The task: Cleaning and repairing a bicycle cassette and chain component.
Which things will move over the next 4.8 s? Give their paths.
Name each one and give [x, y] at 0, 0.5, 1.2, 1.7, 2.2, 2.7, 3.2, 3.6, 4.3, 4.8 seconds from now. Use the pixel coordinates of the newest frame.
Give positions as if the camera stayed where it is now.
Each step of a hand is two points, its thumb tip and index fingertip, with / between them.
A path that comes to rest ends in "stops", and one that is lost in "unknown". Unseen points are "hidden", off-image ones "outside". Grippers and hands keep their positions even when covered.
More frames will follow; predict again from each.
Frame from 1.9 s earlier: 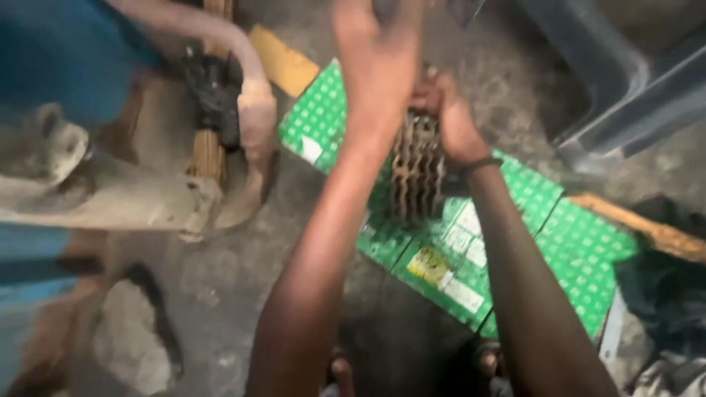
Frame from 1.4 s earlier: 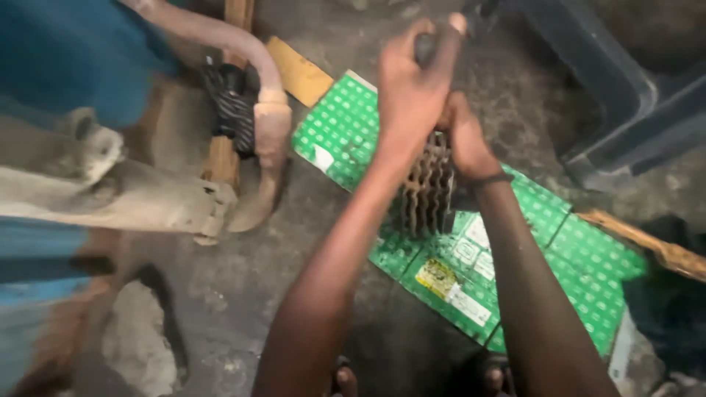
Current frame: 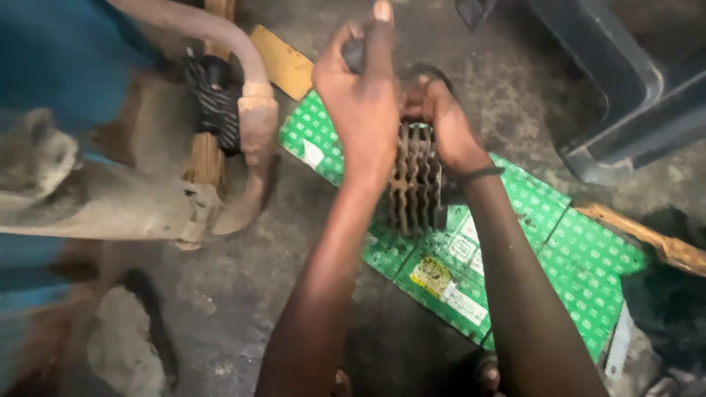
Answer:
rusty finned metal part: [417, 179] [417, 177] [425, 178] [421, 187] [420, 193] [426, 199] [432, 214] [428, 185] [422, 196] [437, 189]
black-handled screwdriver: [355, 57] [287, 254] [302, 241] [311, 233] stops
flat gray metal blade: hidden [350, 241] [320, 178] [422, 114] [422, 125] [420, 138] [417, 151] [415, 163] [423, 154] [412, 119]
left hand: [379, 11]/[380, 57] [321, 201]/[313, 191] [337, 146]/[332, 119] outside/[416, 39] [418, 6]/[420, 38] [444, 39]/[448, 66] [448, 60]/[448, 62] [389, 63]/[407, 89] [386, 21]/[401, 51] [387, 2]/[384, 12]
right hand: [427, 78]/[396, 101] [431, 81]/[399, 116] [445, 81]/[407, 118] [449, 102]/[424, 122] [456, 111]/[427, 116] [459, 116]/[426, 127] [458, 105]/[422, 108] [463, 92]/[414, 114] [441, 101]/[404, 110] [463, 92]/[422, 116]

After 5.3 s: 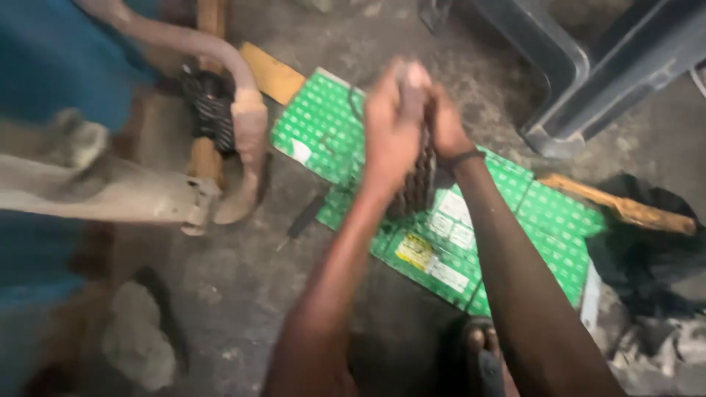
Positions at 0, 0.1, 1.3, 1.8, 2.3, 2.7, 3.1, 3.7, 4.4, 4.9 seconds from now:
rusty finned metal part: [417, 171] [414, 177] [544, 137] [473, 117] [457, 146] [453, 126] [454, 129] [447, 131] [447, 145] [453, 147]
flat gray metal blade: [402, 73] [390, 92] [316, 218] stops
orange wooden wire brush: [620, 204] [620, 204] [657, 198] outside [442, 68] [426, 89] [422, 104] [403, 116] [400, 114] [425, 107]
black cloth: [648, 251] [648, 251] [648, 251] [620, 220] [589, 223] [589, 223] [589, 223] [589, 223] [589, 223] [670, 281]
left hand: [401, 70]/[397, 71] [377, 83]/[366, 67] [638, 196]/[645, 187] outside/[674, 112] [405, 106]/[402, 78] [427, 158]/[416, 125] [419, 174]/[408, 120] [414, 177]/[413, 181] [384, 156]/[366, 138] [417, 143]/[406, 122]
right hand: [435, 87]/[406, 93] [429, 85]/[400, 100] [480, 86]/[461, 101] [452, 101]/[449, 104] [448, 101]/[441, 107] [444, 95]/[442, 105] [442, 97]/[440, 103] [433, 96]/[432, 108] [440, 107]/[442, 107] [617, 221]/[629, 207]

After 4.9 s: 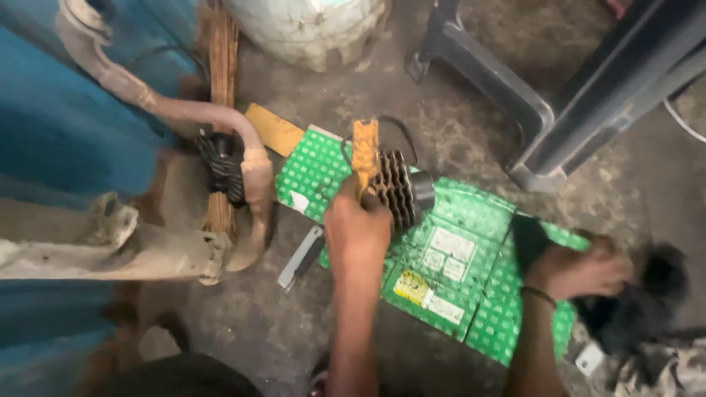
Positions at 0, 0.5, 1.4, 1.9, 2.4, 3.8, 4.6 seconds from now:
rusty finned metal part: [397, 190] [403, 152] [402, 161] [407, 171] [400, 199] [402, 197] [403, 208]
orange wooden wire brush: [365, 163] [375, 146] [375, 138] [373, 145] [366, 139] [389, 214] [368, 194]
left hand: [366, 188]/[359, 170] [380, 182]/[368, 173] [387, 199]/[354, 148] [392, 189]/[374, 174] [369, 177]/[364, 163] [415, 253]/[381, 210] [367, 225]/[356, 190]
right hand: [570, 243]/[579, 230] [421, 160]/[422, 159] [414, 155]/[422, 168] [418, 164]/[418, 173] [413, 170]/[419, 183] [405, 163]/[414, 168] [408, 167]/[417, 170]

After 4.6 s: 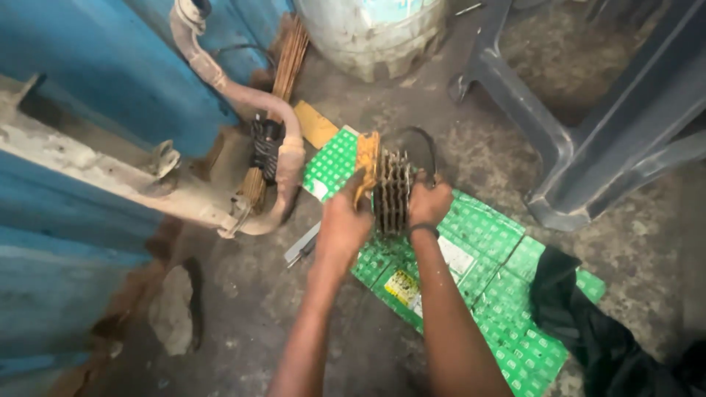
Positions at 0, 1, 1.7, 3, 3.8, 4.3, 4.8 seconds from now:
rusty finned metal part: [393, 192] [396, 176] [404, 173] [405, 176] [399, 192] [399, 193] [405, 173]
orange wooden wire brush: [365, 173] [392, 148] [389, 130] [385, 126] [375, 125] [371, 123] [378, 138]
left hand: [358, 198]/[356, 168] [386, 195]/[383, 196] [399, 175]/[383, 155] [389, 169]/[385, 172] [383, 166]/[380, 149] [382, 155]/[380, 144] [400, 175]/[391, 168]
right hand: [419, 172]/[428, 179] [411, 167]/[416, 169] stops

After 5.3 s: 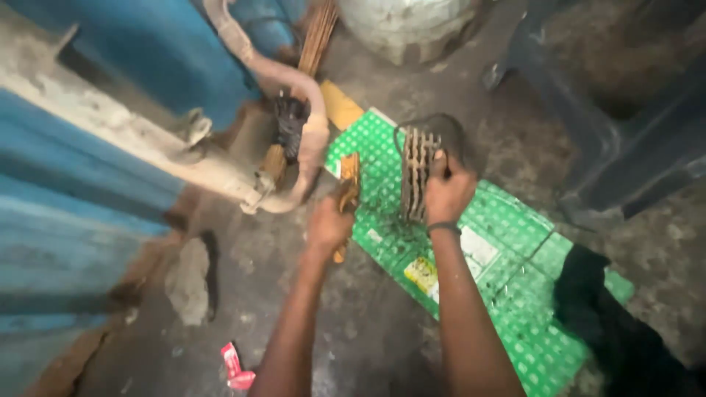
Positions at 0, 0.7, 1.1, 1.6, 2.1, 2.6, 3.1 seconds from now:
rusty finned metal part: [419, 173] [415, 175] [411, 178] [421, 184] [402, 173] [413, 184] [405, 172]
black-handled screwdriver: [330, 216] [328, 213] [384, 138] [380, 136] outside [311, 26] [367, 142]
orange wooden wire brush: [346, 201] [384, 256] stops
left hand: [348, 208]/[349, 184] [323, 227]/[317, 219] [369, 161]/[371, 136] [360, 152]/[358, 146] [326, 76]/[321, 61] [335, 98]/[333, 85] [350, 157]/[354, 144]

